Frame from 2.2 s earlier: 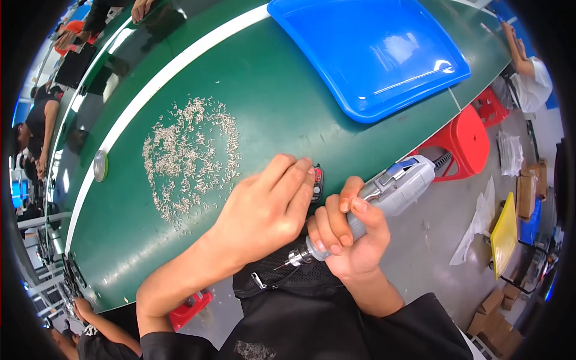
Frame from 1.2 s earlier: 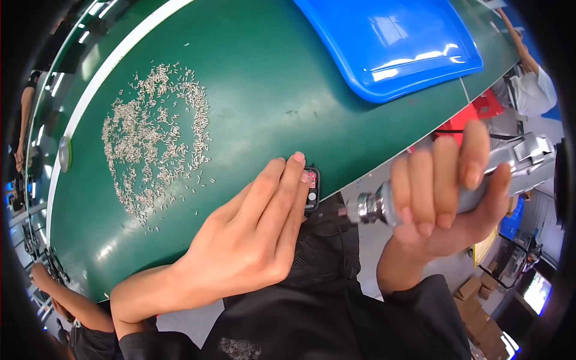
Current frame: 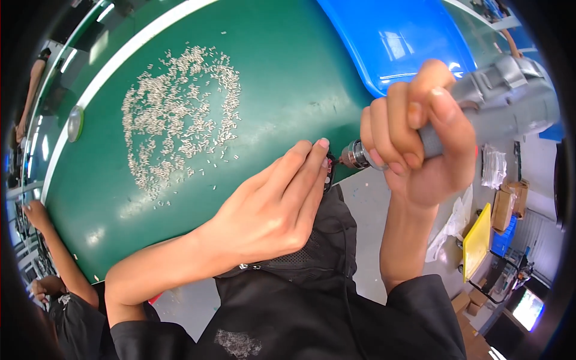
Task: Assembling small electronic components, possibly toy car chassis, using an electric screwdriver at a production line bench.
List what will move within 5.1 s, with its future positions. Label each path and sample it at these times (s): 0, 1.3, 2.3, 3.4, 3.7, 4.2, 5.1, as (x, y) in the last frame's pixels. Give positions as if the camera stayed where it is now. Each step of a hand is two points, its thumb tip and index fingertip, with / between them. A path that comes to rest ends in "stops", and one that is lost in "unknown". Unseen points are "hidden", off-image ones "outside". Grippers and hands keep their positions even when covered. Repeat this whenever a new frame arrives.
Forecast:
grey electric screwdriver: (455, 124) (468, 157) (404, 136) (405, 142) (409, 161) (419, 225) (418, 255)
small black toy car chassis: (328, 171) (191, 227) (48, 240) hidden hidden hidden hidden
left hand: (297, 190)/(315, 163) (204, 215)/(201, 188) (124, 115)/(123, 107) (158, 173)/(148, 178) (204, 206)/(196, 215) (261, 233)/(259, 235) (279, 268)/(283, 260)
right hand: (447, 89)/(424, 116) (481, 132)/(459, 141) (411, 114)/(398, 125) (418, 117)/(406, 125) (427, 132)/(414, 141) (477, 197)/(462, 208) (491, 248)/(474, 244)

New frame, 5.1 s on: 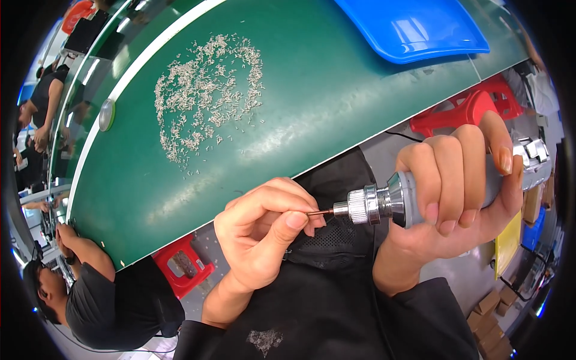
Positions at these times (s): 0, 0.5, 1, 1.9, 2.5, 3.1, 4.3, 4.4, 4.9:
grey electric screwdriver: (450, 187) (438, 172) (445, 105) (441, 85) (430, 133) (400, 153) (451, 93) (445, 86) (424, 76)
small black toy car chassis: hidden hidden outside outside (339, 68) (349, 117) (342, 129) stops
left hand: (304, 215)/(309, 213) (334, 214)/(316, 191) (262, 72)/(253, 74) outside (290, 114)/(318, 79) (314, 143)/(331, 115) (311, 163)/(328, 128) (311, 162)/(327, 129) (317, 162)/(324, 132)
right hand: (522, 168)/(503, 163) (501, 137)/(482, 145) (449, 92)/(435, 97) (430, 88)/(414, 97) (427, 126)/(413, 137) (387, 144)/(376, 155) (504, 59)/(480, 73) (499, 48)/(474, 63) (463, 37)/(447, 61)

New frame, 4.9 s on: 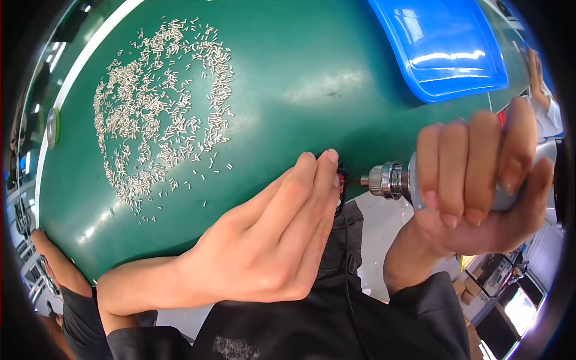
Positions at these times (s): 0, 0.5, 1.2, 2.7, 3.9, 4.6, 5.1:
grey electric screwdriver: (477, 175) (531, 200) (443, 151) (445, 162) (427, 313) (472, 251) (462, 163)
small black toy car chassis: (340, 189) (333, 189) (59, 238) (59, 238) hidden hidden hidden
left hand: (298, 211)/(312, 181) (292, 209)/(316, 178) (84, 157)/(73, 137) (117, 161)/(114, 155) (269, 295)/(278, 292) (276, 262)/(253, 262) (205, 168)/(204, 174)
right hand: (546, 167)/(513, 179) (524, 224)/(489, 200) (457, 125)/(439, 132) (459, 137)/(444, 148) (504, 303)/(484, 310) (513, 230)/(497, 235) (471, 135)/(462, 141)

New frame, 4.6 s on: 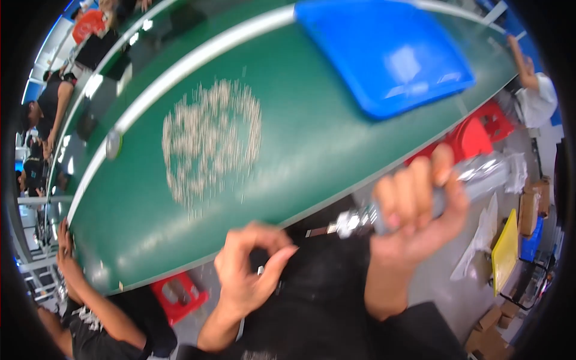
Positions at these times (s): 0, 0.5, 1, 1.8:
grey electric screwdriver: (423, 200) (419, 157) (414, 147) (418, 149)
left hand: (291, 245)/(274, 241) (249, 174)/(249, 174) outside (293, 11)/(303, 1)
right hand: (456, 174)/(438, 181) (421, 136)/(413, 141) (411, 140)/(401, 144) (412, 151)/(400, 156)

